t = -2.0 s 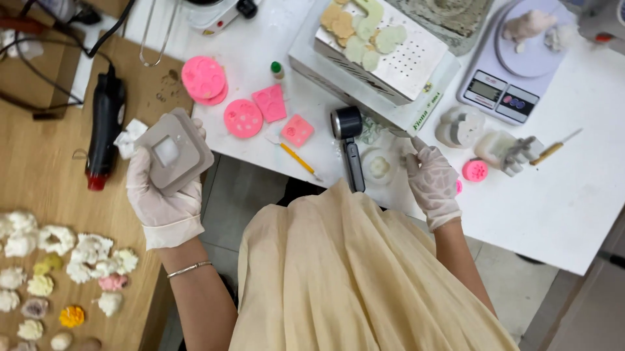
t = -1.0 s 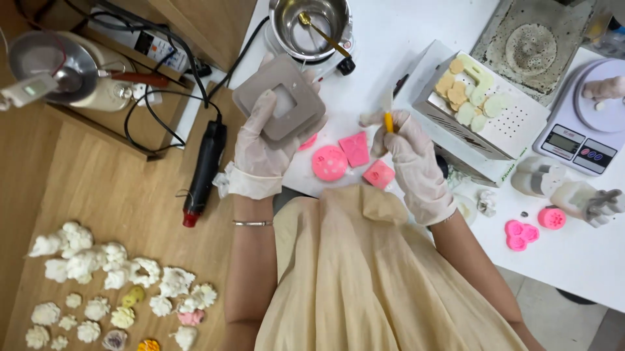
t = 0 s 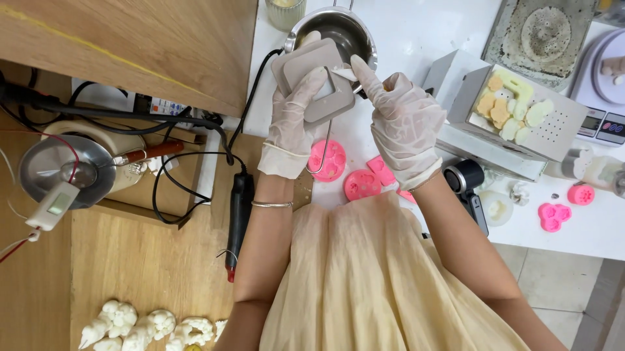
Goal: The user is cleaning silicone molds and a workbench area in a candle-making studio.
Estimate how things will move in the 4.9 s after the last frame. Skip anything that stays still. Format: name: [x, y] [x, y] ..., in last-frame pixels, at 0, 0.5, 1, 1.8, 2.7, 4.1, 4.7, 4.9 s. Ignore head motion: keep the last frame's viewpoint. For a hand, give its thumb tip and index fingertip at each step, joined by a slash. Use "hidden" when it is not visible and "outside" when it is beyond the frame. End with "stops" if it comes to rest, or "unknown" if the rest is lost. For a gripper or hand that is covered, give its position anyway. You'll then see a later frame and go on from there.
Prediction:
gray square silicone mold: [314, 82] [307, 83] [308, 82] [284, 155] [338, 221] [399, 194] [478, 217] [517, 204]
yellow-handled craft knife: [348, 74] [324, 63] [329, 66] [383, 102] [421, 196] hidden hidden hidden
left hand: [321, 73]/[313, 39] [303, 62]/[302, 43] [299, 56]/[305, 38] [265, 140]/[287, 118] [346, 214]/[342, 201] [423, 231]/[414, 182] [443, 184]/[468, 192] [519, 214]/[513, 176]
right hand: [388, 102]/[354, 59] [371, 89]/[334, 49] [378, 90]/[340, 49] [389, 103]/[389, 115] [404, 212]/[423, 181] [438, 225]/[431, 198] [519, 244]/[527, 246] [559, 236]/[591, 221]

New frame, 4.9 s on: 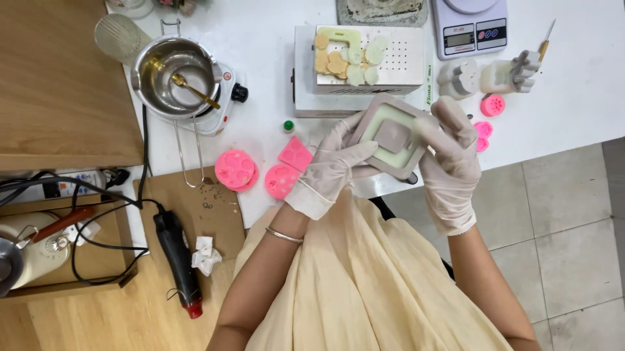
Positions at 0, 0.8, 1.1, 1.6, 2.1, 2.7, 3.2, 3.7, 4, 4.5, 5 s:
gray square silicone mold: [391, 137] [433, 75] [441, 73] [398, 49] stops
yellow-handled craft knife: hidden [345, 171] [345, 171] [345, 171] [330, 151] [322, 151] stops
round pink mold with small flower cavities: [281, 180] [281, 180] [281, 180] [281, 180] [283, 179] [253, 127] [326, 139] [454, 129] [478, 122] [524, 108] [545, 106]
three-lobed pink silicone mold: [482, 136] [482, 136] [482, 136] [482, 136] [482, 136] [482, 136] [482, 136] [482, 136] [482, 136] [475, 124] [484, 135]
left hand: [372, 145]/[370, 114] [345, 167]/[337, 153] [312, 195]/[299, 183] [292, 193]/[264, 172] [295, 196]/[272, 159] [279, 141]/[220, 96] [343, 165]/[304, 98] [449, 161]/[447, 93] [470, 154]/[481, 89] [468, 147]/[469, 109] [478, 133]/[475, 126]
right hand: [417, 151]/[419, 126] [456, 73]/[456, 58] [463, 67]/[460, 55] [361, 162]/[359, 150] [322, 157]/[334, 153] [333, 138]/[339, 114] [413, 123]/[411, 107] [479, 143]/[463, 141] [499, 125]/[470, 120] [541, 115]/[530, 112] [512, 116]/[529, 107]

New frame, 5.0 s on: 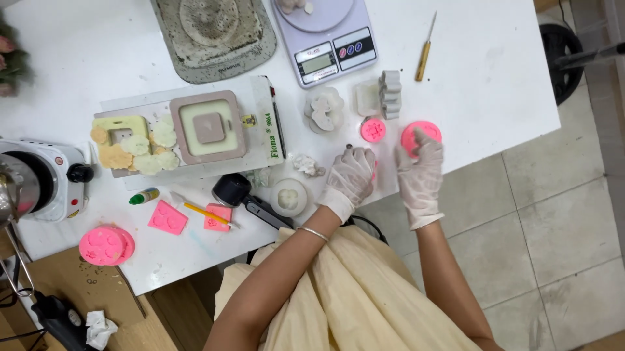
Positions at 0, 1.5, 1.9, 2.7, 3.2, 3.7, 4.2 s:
round pink mold with small flower cavities: [421, 138] hidden hidden hidden [311, 204] stops
three-lobed pink silicone mold: [373, 171] outside hidden hidden hidden hidden hidden
round pink multi-cavity silicone mold: [103, 246] [103, 246] [103, 246] [103, 246] [103, 246] [95, 192] [120, 199]
left hand: [372, 166]/[368, 159] outside unknown

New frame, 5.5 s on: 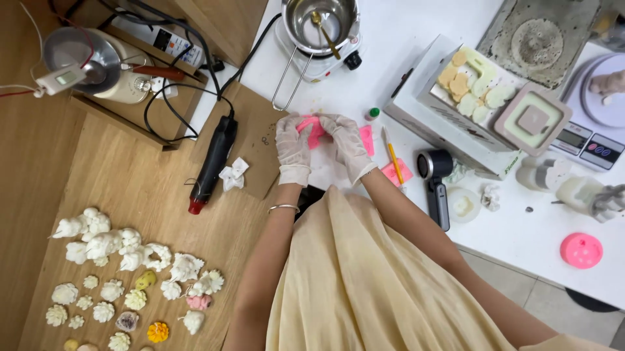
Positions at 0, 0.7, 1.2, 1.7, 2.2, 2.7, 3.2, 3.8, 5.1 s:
yellow-handled craft knife: [394, 160] [394, 137] [395, 119] [344, 133] [350, 137] [353, 138] [345, 146] [362, 147] [337, 151]
round pink multi-cavity silicone mold: [311, 127] [295, 114] [316, 111] [314, 125] [329, 131] [335, 135] [336, 138] [329, 147] [317, 133]
left hand: [310, 126]/[301, 117] [297, 113]/[283, 107] [327, 123]/[315, 111] [331, 137]/[333, 120] [333, 136]/[334, 120] [341, 149]/[333, 128] [341, 156]/[335, 138] [324, 136]/[326, 132] [323, 133]/[319, 124]
right hand: [322, 118]/[317, 115] [374, 125]/[381, 126] [384, 133]/[390, 136] [344, 150]/[341, 126] [350, 148]/[347, 134] [358, 145]/[362, 137] [348, 153]/[350, 145] [355, 155]/[358, 143] [344, 164]/[338, 147]

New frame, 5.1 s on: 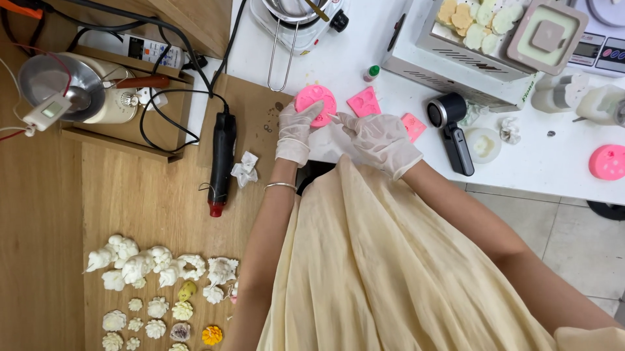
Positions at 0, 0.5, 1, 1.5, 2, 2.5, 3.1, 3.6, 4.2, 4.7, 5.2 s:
yellow-handled craft knife: [337, 119] [343, 115] [344, 105] [342, 104] [344, 98] [345, 96] [342, 99] [341, 94] [334, 96] [327, 103] [326, 107]
round pink multi-cavity silicone mold: [315, 104] [322, 103] [318, 91] [320, 92] [326, 83] [327, 80] [324, 83] [318, 77] [316, 80] [317, 85] [314, 89]
left hand: [321, 103]/[315, 94] [327, 102]/[322, 91] [322, 90]/[316, 84] [324, 89]/[318, 83] [333, 81]/[325, 72] [334, 79]/[324, 67] [329, 80]/[321, 69] [318, 72]/[311, 66] [309, 77]/[306, 72] [302, 76]/[313, 81] [301, 79]/[314, 88]
right hand: [346, 132]/[338, 116] [358, 129]/[345, 113] [355, 115]/[349, 102] [355, 115]/[350, 101] [356, 105]/[361, 102] [358, 102]/[354, 93] [365, 100]/[347, 89] [357, 106]/[345, 89] [348, 109]/[340, 93] [345, 112]/[345, 110] [340, 111]/[348, 110]

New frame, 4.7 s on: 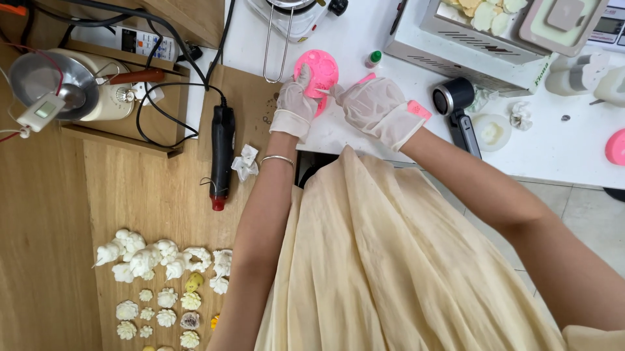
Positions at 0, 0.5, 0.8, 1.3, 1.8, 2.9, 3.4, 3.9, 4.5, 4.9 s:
yellow-handled craft knife: [326, 92] [325, 95] [332, 89] [332, 94] [332, 92] [336, 88] [333, 86] [330, 96] [332, 92] [333, 74]
round pink multi-cavity silicone mold: [316, 72] [314, 77] [319, 75] [323, 79] [323, 78] [329, 75] [326, 69] [320, 68] [314, 70] [323, 84]
left hand: [300, 64]/[312, 69] [300, 67]/[313, 76] [302, 70]/[316, 75] [307, 71]/[319, 74] [308, 71]/[316, 69] [320, 68]/[327, 66] [316, 66]/[319, 60] [309, 66]/[314, 63] [304, 68]/[306, 65] [317, 81]/[315, 75]
right hand: [345, 100]/[345, 98] [340, 100]/[348, 98] [345, 98]/[350, 95] [348, 100]/[349, 92] [353, 102]/[349, 92] [356, 94]/[350, 83] [354, 94]/[349, 82] [357, 106]/[339, 83] [357, 94]/[346, 73] [350, 91]/[341, 69]

